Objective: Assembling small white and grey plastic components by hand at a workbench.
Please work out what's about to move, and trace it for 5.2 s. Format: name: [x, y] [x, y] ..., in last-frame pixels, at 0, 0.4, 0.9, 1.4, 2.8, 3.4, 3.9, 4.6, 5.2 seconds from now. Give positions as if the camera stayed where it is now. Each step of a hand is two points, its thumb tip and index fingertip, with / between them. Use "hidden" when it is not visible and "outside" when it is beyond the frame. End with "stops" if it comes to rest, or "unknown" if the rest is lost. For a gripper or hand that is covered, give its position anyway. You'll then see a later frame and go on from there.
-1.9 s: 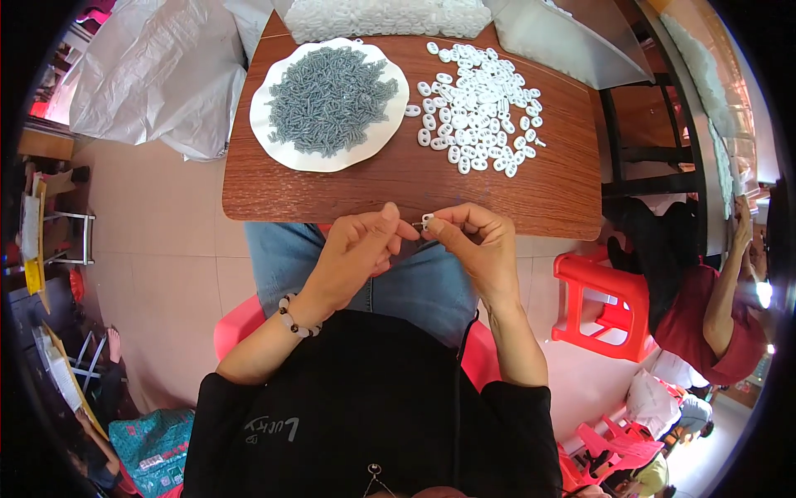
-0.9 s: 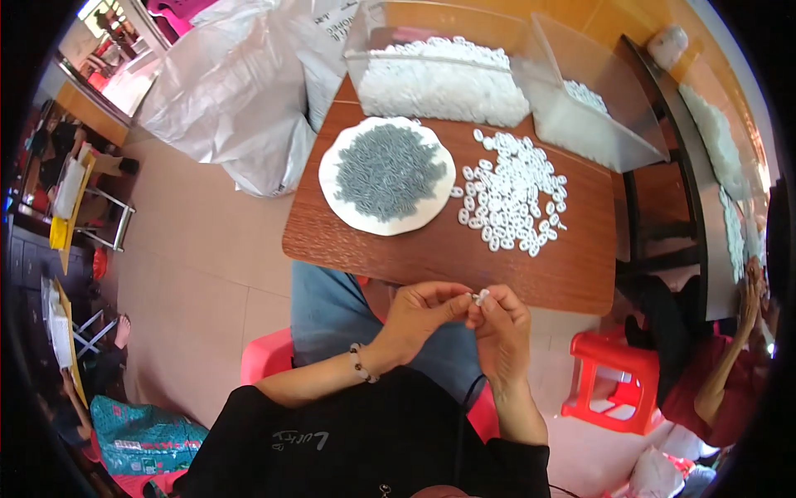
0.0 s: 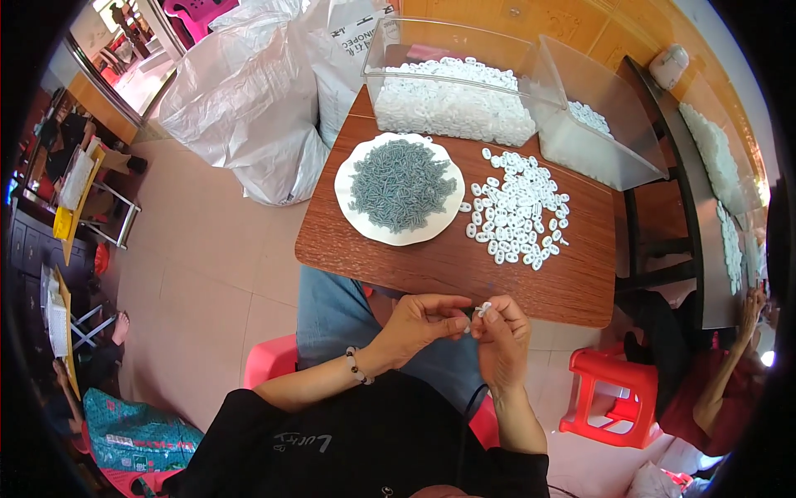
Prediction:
white plastic cord lock plunger: [485, 308] [475, 316] [472, 311] [471, 313] [463, 327] [461, 334] [458, 344] [456, 359] [473, 332]
white oval cord lock housing: [468, 327] [467, 321] [452, 301] [452, 302] [456, 321] [456, 328] [453, 343] [453, 357] [469, 330]
left hand: [464, 322]/[472, 308] [459, 316]/[469, 325] [441, 296]/[453, 302] [442, 298]/[451, 301] [453, 322]/[453, 325] [454, 329]/[450, 336] [448, 345]/[444, 355] [453, 354]/[442, 369] [453, 353]/[443, 370]
right hand: [491, 311]/[485, 310] [482, 318]/[479, 316] [480, 313]/[480, 312] [475, 316]/[479, 321] [463, 332]/[462, 297] [458, 340]/[446, 311] [453, 353]/[443, 329] [447, 370]/[445, 343] [446, 366]/[446, 344]

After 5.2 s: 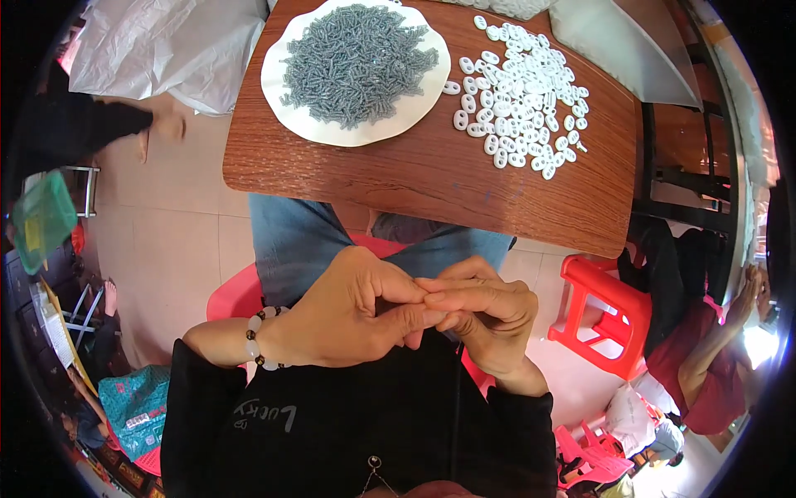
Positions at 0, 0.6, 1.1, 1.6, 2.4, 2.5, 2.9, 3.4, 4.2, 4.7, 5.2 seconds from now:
white plastic cord lock plunger: [467, 277] [487, 239] [476, 226] [687, 29] hidden hidden hidden hidden hidden hidden hidden
white oval cord lock housing: [461, 274] [480, 235] [471, 226] [686, 27] hidden hidden hidden hidden hidden hidden hidden
white oval cord lock housing: hidden hidden hidden hidden [553, 104] [552, 104] [520, 125] [456, 197] [457, 226] [441, 198] [433, 184]
left hand: [438, 309]/[426, 329] [477, 235]/[474, 253] [464, 223]/[460, 249] [460, 223]/[463, 242] [457, 228]/[456, 248] [457, 228]/[455, 249] [451, 216]/[460, 229] [444, 206]/[455, 191] [448, 217]/[464, 220] [442, 202]/[447, 203] [437, 190]/[435, 191]
right hand: [430, 321]/[428, 296] [478, 268]/[479, 198] [457, 245]/[457, 205] [680, 32]/[681, 27] [554, 103]/[559, 104] [554, 102]/[559, 103] [530, 128]/[524, 122] [474, 196]/[465, 187] [450, 245]/[462, 212] [482, 176]/[485, 156] [465, 41]/[463, 28]

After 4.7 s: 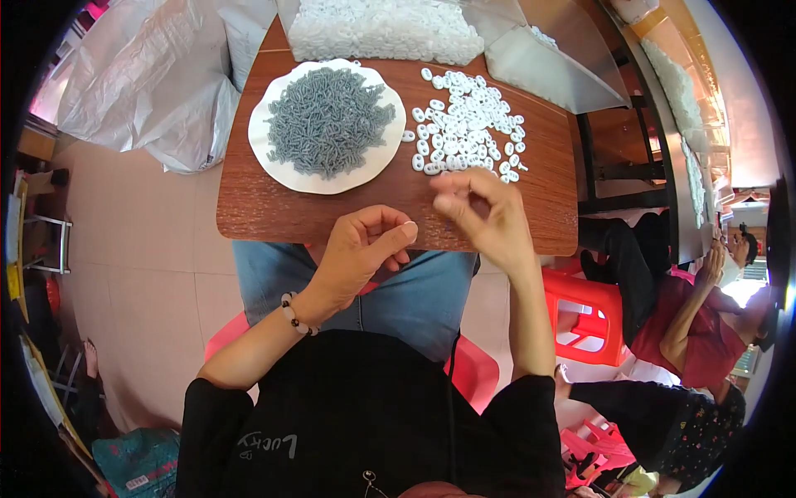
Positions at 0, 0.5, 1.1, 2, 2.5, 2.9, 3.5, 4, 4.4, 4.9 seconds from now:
white oval cord lock housing: [410, 228] [403, 217] [408, 224] [402, 219] [402, 220] [401, 219] [306, 163] [303, 149] [301, 139] [302, 138]
left hand: [412, 230]/[416, 232] [407, 221]/[405, 223] [409, 228]/[408, 231] [405, 222]/[406, 223] [405, 224]/[405, 225] [404, 222]/[405, 221] [319, 161]/[318, 160] [321, 156]/[312, 152] [313, 143]/[312, 143] [308, 142]/[306, 140]
right hand: [441, 205]/[441, 189] [416, 94]/[413, 82] [489, 155]/[483, 140] [485, 146]/[489, 138] [486, 156]/[484, 156] [474, 211]/[473, 204] [466, 222]/[463, 213] [460, 230]/[457, 222] [452, 213]/[448, 202] [424, 197]/[422, 184]

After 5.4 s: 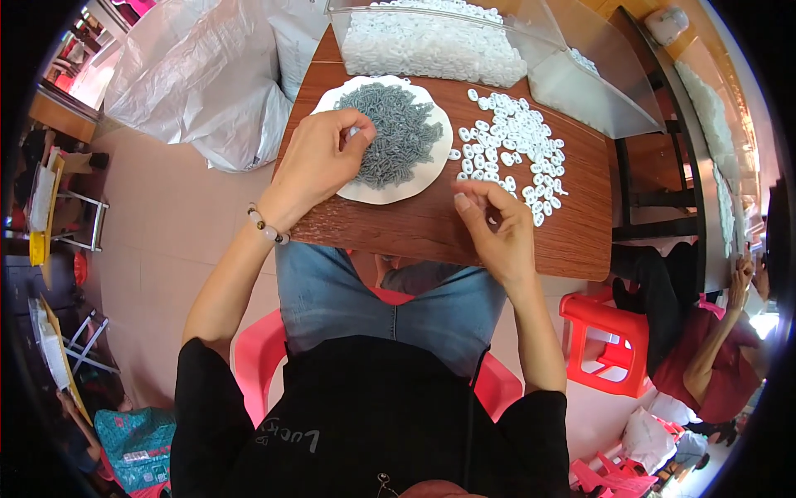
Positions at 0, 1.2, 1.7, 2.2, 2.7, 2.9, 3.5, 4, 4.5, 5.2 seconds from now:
white oval cord lock housing: [352, 132] hidden [427, 218] [433, 228] [438, 227] [440, 226] [446, 225] hidden hidden hidden
white plastic cord lock plunger: hidden hidden [470, 228] [470, 235] [483, 239] [484, 252] [477, 247] hidden hidden [491, 235]
small grey spring: hidden [396, 149] [453, 222] [461, 232] [476, 227] [483, 234] [474, 227] hidden hidden hidden
small grey spring: hidden hidden hidden hidden hidden hidden hidden hidden [447, 182] [454, 232]
left hand: [365, 140]/[364, 142] [388, 151]/[393, 154] [444, 225]/[443, 226] [450, 233]/[452, 236] [463, 231]/[464, 224] [467, 236]/[473, 225] [462, 230]/[462, 226] [369, 132]/[383, 135] [439, 180]/[446, 183] [446, 229]/[446, 234]
right hand: [461, 200]/[459, 191] [424, 154]/[418, 143] [477, 228]/[482, 201] [478, 236]/[483, 211] [492, 235]/[485, 224] [490, 247]/[484, 238] [480, 236]/[477, 235] [433, 156]/[436, 157] [464, 207]/[462, 197] [495, 235]/[493, 229]

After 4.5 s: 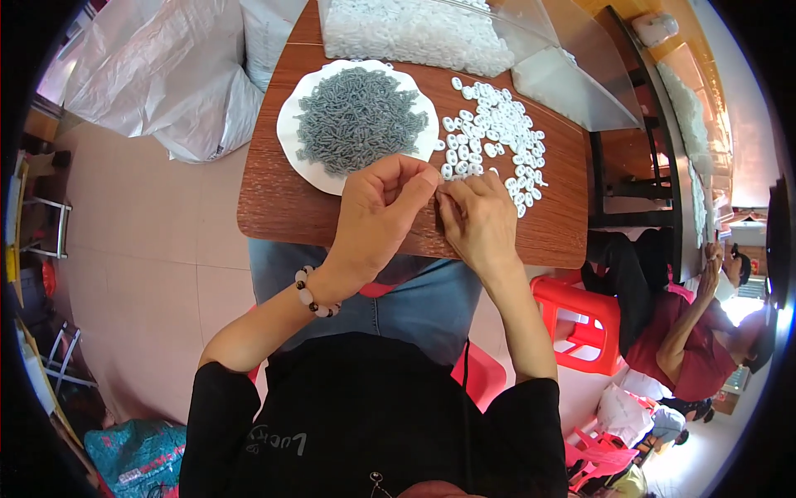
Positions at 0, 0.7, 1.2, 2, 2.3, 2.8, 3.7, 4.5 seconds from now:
white plastic cord lock plunger: hidden [477, 228] [464, 255] [459, 259] [458, 259] [454, 260] stops
small grey spring: [442, 178] [440, 226] [447, 256] [452, 259] [451, 258] [449, 259] hidden [444, 255]
left hand: [434, 176]/[439, 178] [433, 223]/[431, 228] [440, 253]/[440, 256] [444, 256]/[444, 259] [443, 258]/[442, 261] [445, 261]/[442, 260] [443, 256]/[444, 252] [436, 252]/[438, 256]
right hand: [449, 200]/[447, 190] [481, 228]/[478, 222] [471, 257]/[469, 254] [465, 264]/[467, 259] [463, 264]/[465, 259] [458, 265]/[462, 261] [455, 261]/[456, 254] [458, 261]/[457, 255]

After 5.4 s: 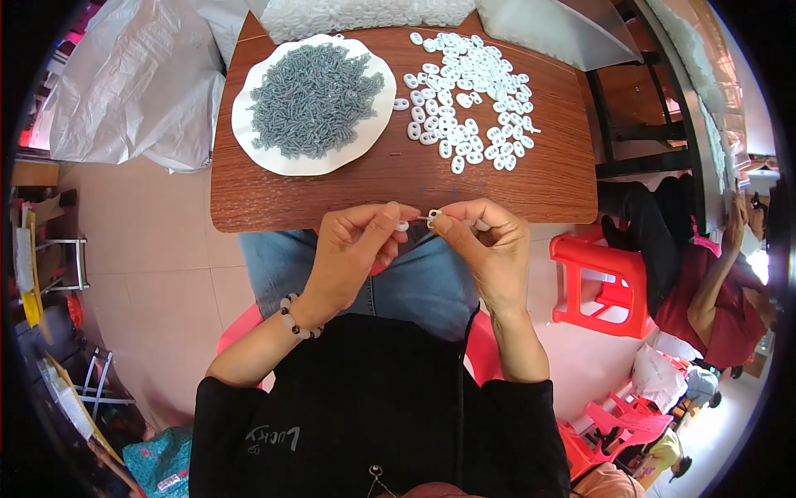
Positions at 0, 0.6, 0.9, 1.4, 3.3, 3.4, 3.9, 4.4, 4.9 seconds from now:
white oval cord lock housing: [402, 225] [398, 210] [421, 231] [424, 233] [414, 220] [416, 222] [414, 226] [423, 236] [431, 249]
white plastic cord lock plunger: [434, 218] [443, 220] [438, 227] [433, 226] [439, 225] [437, 226] [430, 231] [430, 245] [433, 260]
left hand: [399, 216]/[413, 217] [389, 208]/[401, 188] [409, 225]/[419, 210] [418, 238]/[430, 225] [402, 223]/[409, 214] [404, 225]/[411, 215] [408, 229]/[412, 218] [413, 237]/[419, 228] [416, 248]/[425, 247]
right hand: [442, 222]/[440, 215] [449, 229]/[451, 218] [448, 229]/[445, 225] [442, 237]/[438, 227] [443, 230]/[448, 225] [442, 231]/[448, 226] [434, 236]/[442, 230] [425, 256]/[430, 218] [423, 280]/[417, 228]

